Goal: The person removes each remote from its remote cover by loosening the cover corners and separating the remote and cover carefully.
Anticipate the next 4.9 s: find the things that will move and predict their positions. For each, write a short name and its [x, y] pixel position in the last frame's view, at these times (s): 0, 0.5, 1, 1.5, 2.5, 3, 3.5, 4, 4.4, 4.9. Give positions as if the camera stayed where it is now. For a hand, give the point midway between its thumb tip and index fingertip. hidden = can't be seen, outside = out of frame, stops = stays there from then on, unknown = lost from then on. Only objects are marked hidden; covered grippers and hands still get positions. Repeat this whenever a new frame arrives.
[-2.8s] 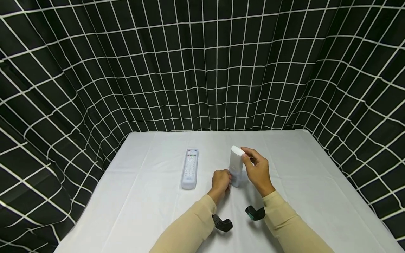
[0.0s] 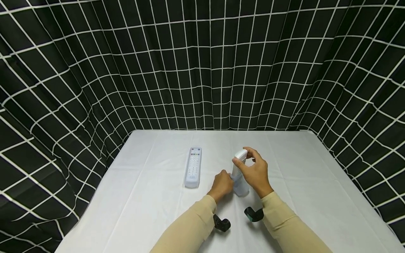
white remote control: [238, 169] [240, 168] [242, 166] [243, 166] [239, 162] [237, 165] [237, 171] [239, 173] [240, 175] [241, 177]
translucent silicone remote cover: [240, 186] [242, 185] [243, 183] [244, 182] [231, 163] [228, 150] [231, 148] [235, 149] stops
left hand: [234, 177] [235, 177] [241, 170] [241, 170] [237, 165] [235, 158] [236, 160] [239, 162] [233, 156] [233, 152]
right hand: [243, 154] [246, 154] [248, 154] [253, 154] [253, 155] [250, 166] [245, 165] [244, 163] [245, 165] [245, 167]

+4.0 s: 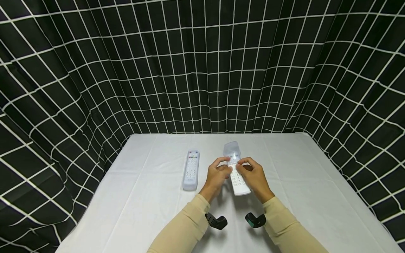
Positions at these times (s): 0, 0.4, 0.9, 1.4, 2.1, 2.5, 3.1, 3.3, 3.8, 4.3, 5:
white remote control: [236, 174] [237, 176] [237, 178] [236, 178] [236, 182] [236, 182] [236, 182] [236, 183] [238, 184] [242, 182] [256, 164]
translucent silicone remote cover: [232, 150] [231, 151] [232, 153] [230, 152] [225, 152] [224, 149] [223, 148] [223, 148] [223, 147] [221, 149] [226, 161]
left hand: [235, 163] [229, 158] [230, 154] [228, 151] [223, 149] [222, 146] [221, 145] [221, 144] [221, 143] [219, 146] [225, 155]
right hand: [241, 165] [241, 166] [241, 168] [241, 170] [242, 177] [241, 177] [241, 178] [242, 179] [243, 180] [247, 178] [262, 160]

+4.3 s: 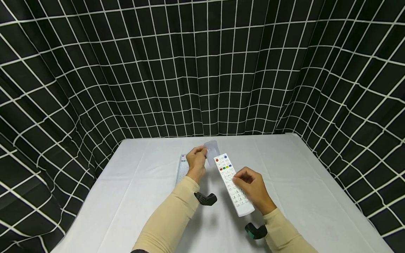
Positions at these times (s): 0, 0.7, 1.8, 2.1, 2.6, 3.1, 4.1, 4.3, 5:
white remote control: [233, 183] [246, 165] [252, 162] [252, 165] [250, 170] [252, 174] [253, 176] stops
translucent silicone remote cover: [212, 151] [217, 162] [221, 168] [221, 168] [220, 169] [221, 169] [221, 170] [221, 170] [224, 169]
left hand: [211, 148] [216, 157] [219, 162] [219, 162] [219, 163] [220, 163] [220, 165] [220, 165] [223, 163]
right hand: [238, 179] [252, 161] [258, 156] [257, 158] [256, 163] [256, 167] [258, 170] [259, 170] [261, 164]

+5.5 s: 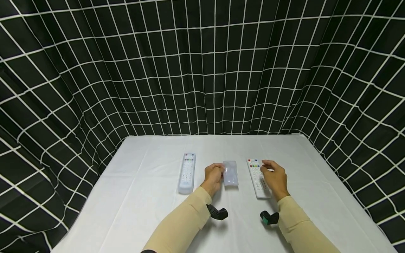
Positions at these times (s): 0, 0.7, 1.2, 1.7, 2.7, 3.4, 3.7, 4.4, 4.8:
left hand: [229, 168] [223, 170] [222, 166] [217, 152] [195, 148] [181, 151] [179, 153] [177, 160] [177, 165]
right hand: [267, 164] [267, 165] [267, 164] [264, 158] [252, 151] [239, 150] [232, 151] [217, 159] [212, 162]

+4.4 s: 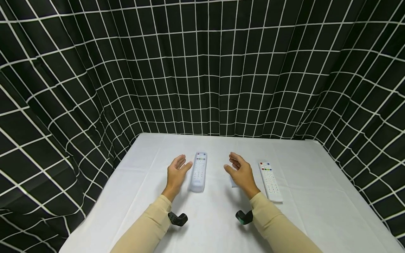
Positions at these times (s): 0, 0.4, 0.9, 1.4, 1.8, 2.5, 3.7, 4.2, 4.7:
left hand: [191, 158] [191, 163] [191, 167] [191, 170] [192, 173] [196, 181] [193, 170] [196, 167] [197, 165]
right hand: [232, 159] [226, 163] [219, 168] [214, 175] [212, 178] [208, 184] [205, 169] [206, 166] [205, 166]

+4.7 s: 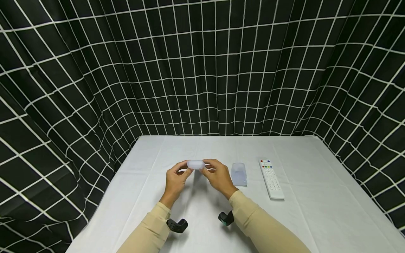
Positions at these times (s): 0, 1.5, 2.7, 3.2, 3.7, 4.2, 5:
white remote in translucent cover: [196, 166] [200, 169] [198, 173] [198, 176] [199, 177] [199, 183] [199, 189]
left hand: [196, 165] [199, 165] [197, 170] [197, 175] [198, 178] [198, 183] [199, 188]
right hand: [205, 165] [207, 164] [208, 172] [208, 175] [209, 176] [209, 182] [208, 189]

